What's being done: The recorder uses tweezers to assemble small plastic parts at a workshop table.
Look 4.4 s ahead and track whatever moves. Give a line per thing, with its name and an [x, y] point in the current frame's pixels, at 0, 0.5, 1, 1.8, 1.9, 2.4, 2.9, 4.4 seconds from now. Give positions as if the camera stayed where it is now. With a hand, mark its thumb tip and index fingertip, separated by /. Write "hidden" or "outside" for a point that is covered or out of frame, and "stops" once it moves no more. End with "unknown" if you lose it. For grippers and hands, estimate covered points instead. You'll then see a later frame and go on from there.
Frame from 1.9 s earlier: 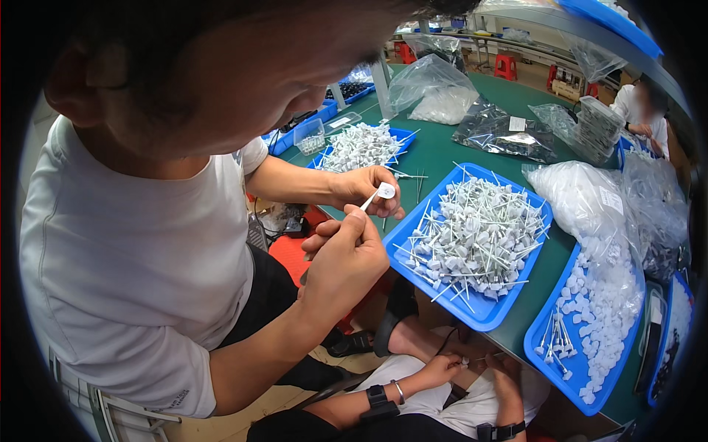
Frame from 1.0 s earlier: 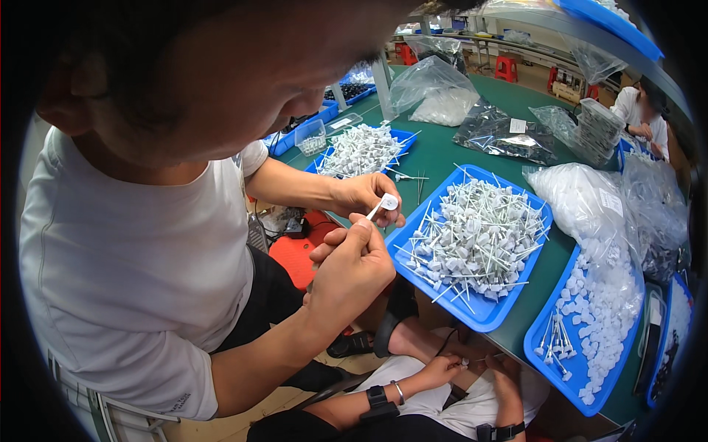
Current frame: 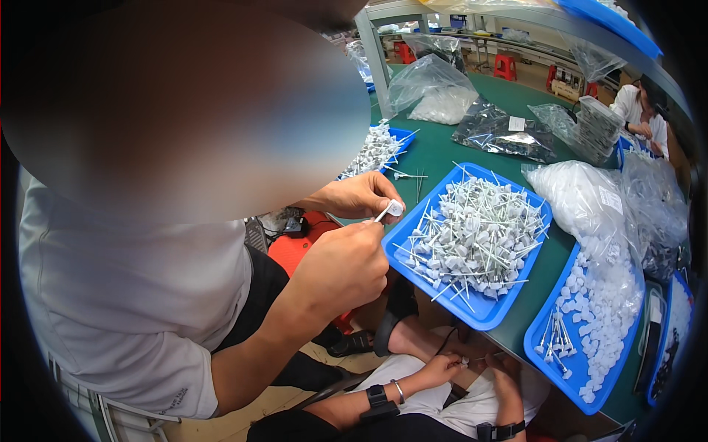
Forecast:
white plastic cap on a metal pin: [465, 360] [465, 360] [465, 362] [466, 367] [466, 373] [470, 373] [471, 372] [463, 350]
metal tweezers: [492, 355] [493, 355] [493, 356] [515, 388] [511, 387] [509, 381] [508, 381] [490, 362]
left hand: [462, 368]/[464, 364] [463, 366]/[461, 365] [464, 367]/[463, 365] [466, 373]/[473, 367] [466, 377]/[472, 370] [469, 376]/[471, 371] [468, 375]/[469, 371] [461, 354]/[460, 347]
right hand: [488, 357]/[494, 348] [487, 357]/[490, 349] [487, 358]/[489, 352] [490, 388]/[493, 378] [488, 387]/[490, 377] [487, 379]/[486, 373] [486, 378]/[486, 372] [483, 361]/[482, 356]

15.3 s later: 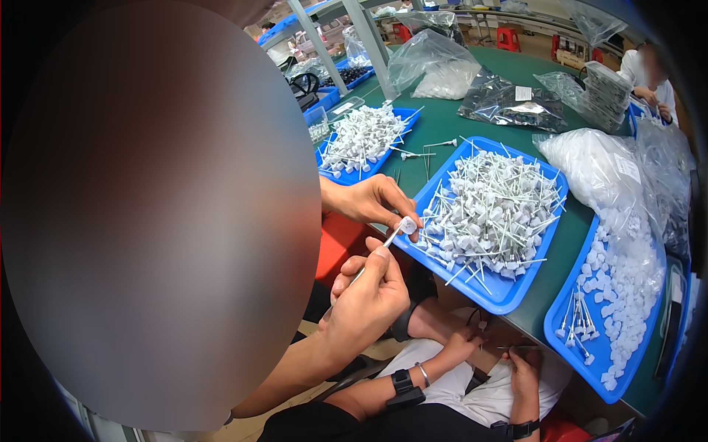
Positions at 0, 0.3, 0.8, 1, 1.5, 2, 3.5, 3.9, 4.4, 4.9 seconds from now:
white plastic cap on a metal pin: [482, 325] [482, 325] [483, 325] [483, 325] [483, 325] [483, 324] [486, 351] [484, 356] [488, 355] [490, 359]
metal tweezers: [515, 347] [516, 347] [516, 348] [516, 347] [516, 348] [515, 345] [523, 368] stops
left hand: [484, 336]/[486, 335] [484, 336]/[485, 336] [484, 337]/[485, 336] [484, 336]/[485, 336] [482, 340]/[486, 334] [481, 338]/[486, 334] [487, 357]/[494, 353] [490, 360]/[498, 354] stops
right hand: [511, 351]/[516, 341] [512, 350]/[513, 344] [512, 350]/[513, 345] [511, 351]/[515, 342] [511, 350]/[515, 342] [512, 348]/[513, 343] [506, 365]/[508, 361] [513, 367]/[516, 363] [513, 365]/[516, 359] [508, 365]/[510, 360]

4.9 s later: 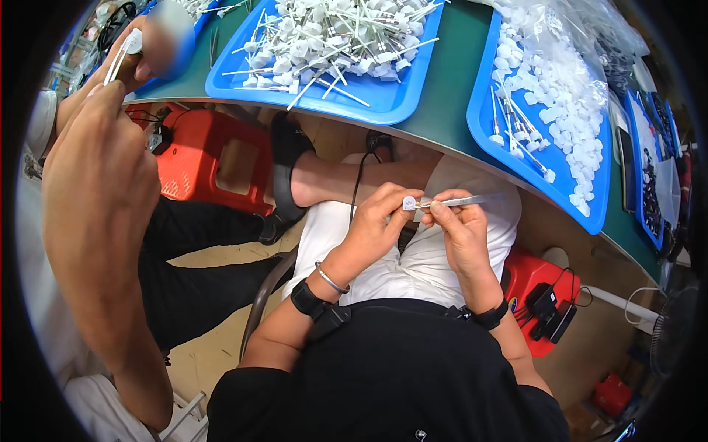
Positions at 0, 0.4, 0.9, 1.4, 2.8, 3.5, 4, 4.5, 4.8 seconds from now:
left hand: [412, 204]/[419, 195] [409, 205]/[416, 193] [410, 207]/[418, 193] [408, 205]/[415, 193] [407, 208]/[413, 198] [406, 208]/[413, 196] [408, 204]/[418, 192] [416, 215]/[426, 200] [415, 218]/[420, 212]

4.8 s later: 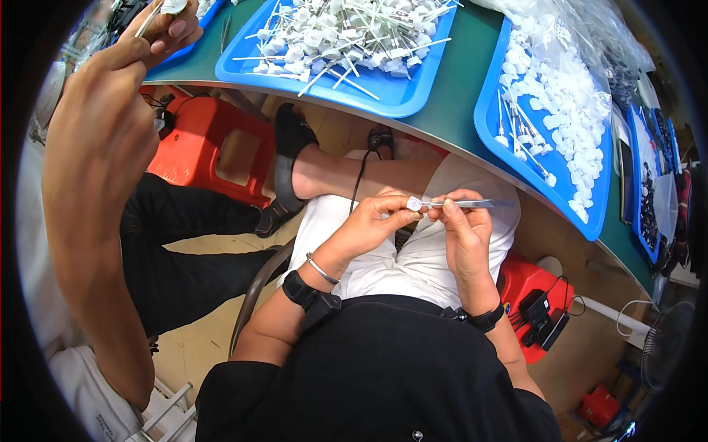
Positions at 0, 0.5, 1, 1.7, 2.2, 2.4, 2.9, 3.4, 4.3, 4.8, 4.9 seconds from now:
white plastic cap on a metal pin: [414, 204] [416, 206] [418, 206] [419, 207] [419, 207] [419, 207] [420, 208] [418, 209] [419, 219] [417, 211] [417, 208]
metal tweezers: [468, 203] [467, 206] [470, 216] [472, 215] [472, 214] [471, 213] [472, 211] [469, 220] [458, 201] [465, 204] [463, 205]
right hand: [450, 204]/[450, 195] [446, 207]/[448, 197] [435, 214]/[441, 203] [438, 212]/[444, 203] [438, 211]/[443, 203] [439, 211]/[444, 203] [439, 209]/[445, 201] [434, 214]/[438, 208] [441, 204]/[439, 202] stops

